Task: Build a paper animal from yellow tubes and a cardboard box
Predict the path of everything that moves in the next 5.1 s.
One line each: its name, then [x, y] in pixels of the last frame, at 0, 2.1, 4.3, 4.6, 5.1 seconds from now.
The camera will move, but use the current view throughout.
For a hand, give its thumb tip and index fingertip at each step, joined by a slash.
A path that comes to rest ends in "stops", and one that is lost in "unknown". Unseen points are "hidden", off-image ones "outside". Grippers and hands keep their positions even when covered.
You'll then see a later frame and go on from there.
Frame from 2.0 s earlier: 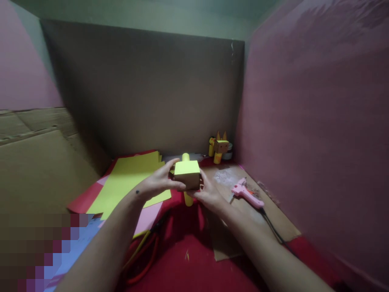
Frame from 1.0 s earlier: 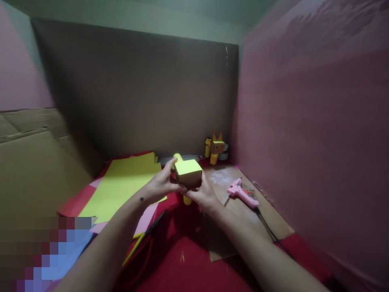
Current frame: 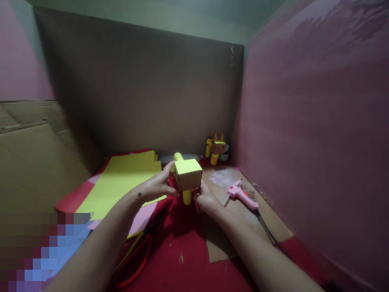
left hand: [180, 192]/[182, 162] [159, 210]/[160, 209] [163, 216]/[160, 211] [167, 221]/[162, 210] [163, 217]/[165, 210]
right hand: [189, 196]/[188, 180] [218, 142]/[218, 142] [227, 144]/[240, 132] [190, 206]/[186, 194] [177, 226]/[171, 229]

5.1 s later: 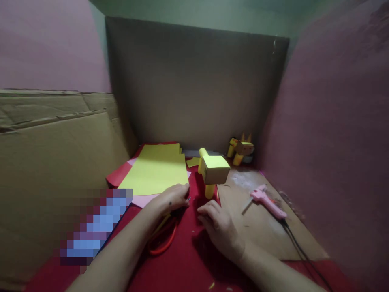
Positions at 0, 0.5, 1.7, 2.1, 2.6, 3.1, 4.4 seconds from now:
left hand: [187, 204]/[188, 198] [182, 197]/[187, 192] [183, 199]/[186, 195] [184, 200]/[188, 195] [184, 200]/[187, 196] [184, 200]/[189, 194] [189, 196]/[191, 192]
right hand: [202, 214]/[197, 215] [200, 213]/[196, 213] [202, 211]/[198, 213] [202, 212]/[198, 213] [203, 211]/[198, 213] [202, 210]/[204, 221] [203, 212]/[215, 227]

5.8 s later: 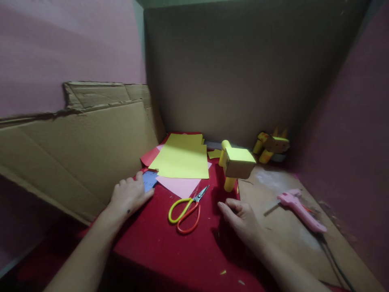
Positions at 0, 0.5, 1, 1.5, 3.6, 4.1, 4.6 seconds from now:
black smartphone: [135, 193] [136, 192] [135, 192] [133, 192] [200, 221] [253, 239] [251, 246]
right hand: [220, 203]/[234, 218] [220, 203]/[232, 218] [220, 202]/[233, 218] [220, 202]/[232, 219] outside/[185, 249] [235, 246]/[216, 226] [215, 288]/[215, 248]

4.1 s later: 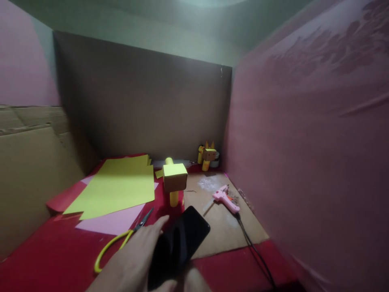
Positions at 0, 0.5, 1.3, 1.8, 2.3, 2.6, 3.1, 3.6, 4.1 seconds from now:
black smartphone: [178, 246] [180, 254] [17, 266] [27, 256] [16, 262] stops
yellow paper sheet: [119, 185] [119, 185] [119, 185] [119, 185] [119, 185] [115, 184] [115, 167] [112, 187] [113, 185]
left hand: [160, 271]/[169, 220] outside/[171, 229] [47, 256]/[22, 257] [58, 240]/[51, 239] [115, 219]/[125, 207] [123, 204]/[132, 196] [90, 179]/[94, 173] [115, 203]/[119, 206] [116, 204]/[121, 205]
right hand: [160, 261]/[149, 253] outside/[155, 279] outside [131, 270]/[112, 276] [141, 255]/[133, 262] [142, 253]/[134, 260] [142, 253]/[135, 259] [142, 254]/[135, 261] [144, 254]/[135, 263]

